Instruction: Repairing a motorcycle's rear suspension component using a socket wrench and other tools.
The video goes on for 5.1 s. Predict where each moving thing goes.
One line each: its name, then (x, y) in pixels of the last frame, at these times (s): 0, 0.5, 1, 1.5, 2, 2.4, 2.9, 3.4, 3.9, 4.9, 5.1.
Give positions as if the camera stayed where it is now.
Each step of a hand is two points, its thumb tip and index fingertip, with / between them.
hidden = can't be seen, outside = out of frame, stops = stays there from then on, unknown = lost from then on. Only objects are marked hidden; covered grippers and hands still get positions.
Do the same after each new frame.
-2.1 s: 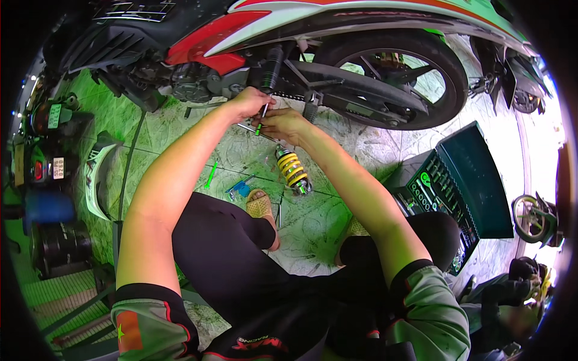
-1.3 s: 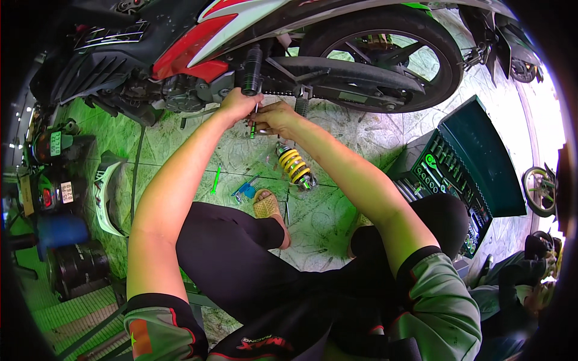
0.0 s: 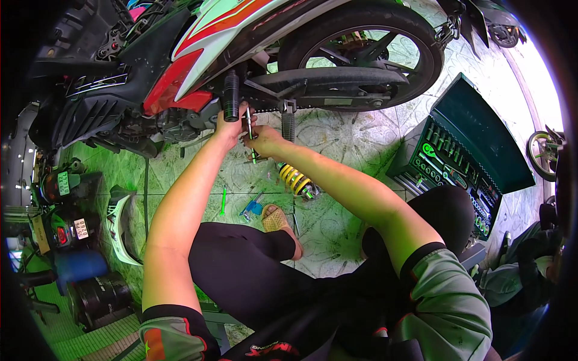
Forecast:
sliding T-handle socket wrench: (251, 137) (251, 183) (262, 208) (276, 237) (265, 255) (266, 275) (266, 254) (302, 241) (355, 138) (361, 122) (359, 120)
chrome socket: (247, 112) hidden hidden hidden hidden hidden hidden hidden (350, 113) (355, 98) (358, 98)
left hand: (247, 103)/(250, 106) (257, 143)/(263, 147) (325, 198)/(317, 202) (325, 177)/(316, 189) (321, 280)/(320, 269) (308, 277)/(307, 278) (305, 273)/(307, 268) (319, 165)/(320, 166) (357, 114)/(358, 119) (363, 106)/(358, 111) (361, 109)/(354, 113)
right hand: (245, 145)/(250, 142) (262, 139)/(260, 142) (332, 193)/(321, 194) (332, 186)/(324, 185) (271, 187)/(278, 190) (253, 151)/(256, 150) (247, 156)/(249, 153) (333, 195)/(345, 196) (350, 148)/(352, 156) (357, 132)/(365, 142) (358, 126)/(369, 135)

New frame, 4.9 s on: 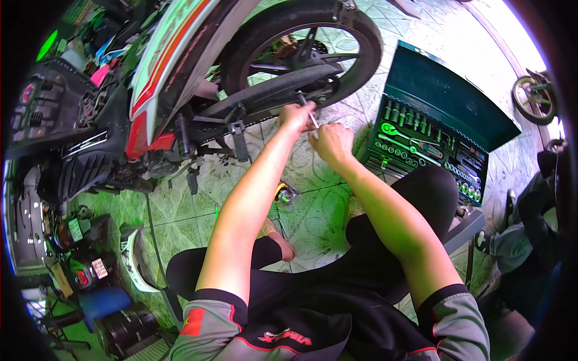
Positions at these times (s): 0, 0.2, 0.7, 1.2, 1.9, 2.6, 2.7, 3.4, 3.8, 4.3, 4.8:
chrome socket: (303, 99) (305, 99) (306, 99) (306, 99) (305, 99) (306, 101) (308, 102) (306, 101) (308, 101) (314, 102) (305, 104)
right hand: (309, 132)/(322, 139) (307, 126)/(323, 131) (316, 130)/(318, 136) (315, 130)/(316, 127) (314, 131)/(319, 133) (313, 133)/(318, 132) (317, 132)/(322, 130) (313, 132)/(314, 119) (317, 128)/(320, 117) (316, 131)/(318, 122) (311, 130)/(316, 127)

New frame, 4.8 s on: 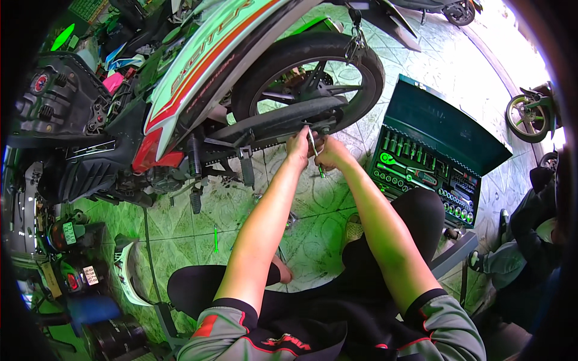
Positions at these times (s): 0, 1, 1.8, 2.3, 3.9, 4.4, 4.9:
sliding T-handle socket wrench: (316, 155) (291, 198) (211, 275) (218, 282) (268, 258) (280, 262) (279, 261)
chrome socket: (309, 133) (297, 183) hidden hidden hidden hidden hidden
left hand: (309, 126)/(313, 130) (299, 181)/(302, 184) (266, 301)/(260, 291) (234, 279)/(237, 271) (268, 266)/(262, 265) (277, 268)/(270, 267) (278, 268)/(270, 267)
right hand: (314, 158)/(318, 155) (301, 178)/(302, 176) (267, 222)/(269, 221) (237, 190)/(240, 186) (438, 194)/(443, 194) (429, 159)/(432, 158) (422, 152)/(430, 153)

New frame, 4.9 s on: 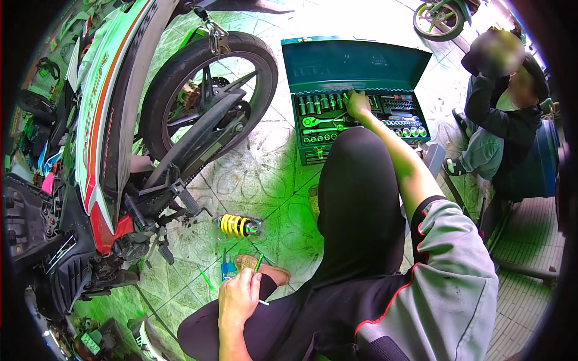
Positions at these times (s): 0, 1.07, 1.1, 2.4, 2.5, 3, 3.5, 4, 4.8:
sliding T-handle socket wrench: (256, 268) (245, 275) (246, 275) (267, 256) (267, 253) (140, 280) (144, 253) stops
chrome socket: hidden (261, 246) (263, 245) (267, 244) (268, 242) (135, 265) (136, 242) stops
left hand: (258, 275)/(252, 278) (249, 280)/(235, 265) (251, 280)/(239, 266) (266, 277)/(252, 262) (266, 278)/(254, 262) (147, 281)/(144, 275) (147, 256)/(142, 251) (148, 254)/(147, 250) (144, 260)/(147, 253)
right hand: (343, 100)/(351, 97) (254, 237)/(259, 244) (256, 238)/(261, 245) (261, 227)/(273, 229) (260, 222)/(270, 227) (274, 251)/(270, 243) (290, 243)/(287, 235) (288, 251)/(284, 241) (254, 255)/(248, 246)

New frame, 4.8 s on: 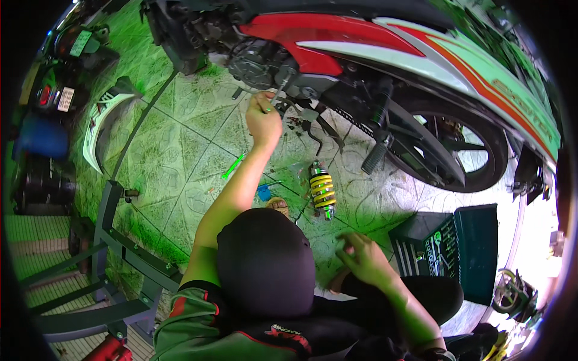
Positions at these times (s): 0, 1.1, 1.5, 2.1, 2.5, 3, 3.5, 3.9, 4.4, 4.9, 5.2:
sliding T-handle socket wrench: (275, 97) (279, 100) (276, 103) (280, 98) (272, 107) (270, 101) (265, 116) (290, 86) (268, 85) (269, 85) (299, 82)
chrome socket: (284, 83) (289, 81) (287, 80) (289, 81) (285, 84) (287, 77) (288, 80) (296, 78) (275, 76) (277, 76) (305, 74)
left hand: (261, 95)/(269, 96) (280, 112)/(276, 118) (272, 108)/(274, 113) (274, 107)/(274, 115) (273, 107)/(273, 110) (261, 102)/(256, 92) (286, 88)/(284, 93) (292, 91)/(282, 86) (280, 91)/(267, 95) (277, 89)/(264, 96) (287, 84)/(274, 93)
right hand: (339, 252)/(341, 238) (262, 106)/(279, 98) (256, 120)/(259, 118) (256, 116)/(265, 120) (269, 104)/(262, 106) (261, 114)/(252, 106) (237, 122)/(237, 113) (250, 105)/(241, 101) (243, 105)/(231, 105) (236, 102)/(227, 96) (251, 105)/(239, 107)

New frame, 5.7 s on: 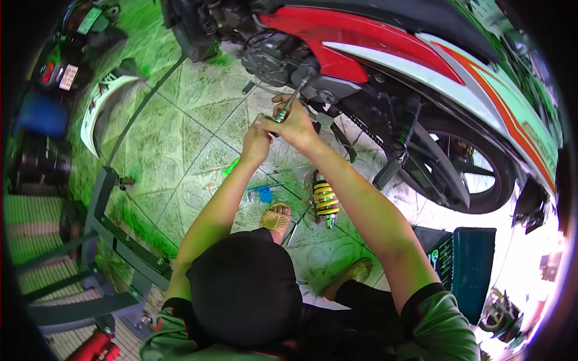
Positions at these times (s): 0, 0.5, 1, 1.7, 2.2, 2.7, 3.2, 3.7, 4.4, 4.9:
sliding T-handle socket wrench: (286, 108) (294, 105) (287, 112) (300, 87) hidden hidden hidden (271, 97) (332, 222) hidden
chrome socket: (303, 82) (309, 81) (308, 81) (306, 80) (306, 81) (302, 80) (298, 88) (294, 95) hidden hidden
left hand: (260, 119)/(272, 129) (271, 113)/(277, 125) (280, 118)/(287, 123) (283, 124)/(281, 110) (286, 118)/(284, 115) (286, 117)/(283, 115) (278, 111)/(277, 107) (248, 90)/(241, 106) (347, 208)/(334, 213) (340, 207)/(330, 210)
right hand: (259, 124)/(275, 104) (269, 108)/(301, 87) (270, 102)/(278, 105) (260, 94)/(270, 111) (259, 96)/(271, 109) (257, 96)/(267, 105) (319, 197)/(323, 183) (368, 250)/(379, 235) (334, 250)/(336, 230) (333, 253)/(337, 232)

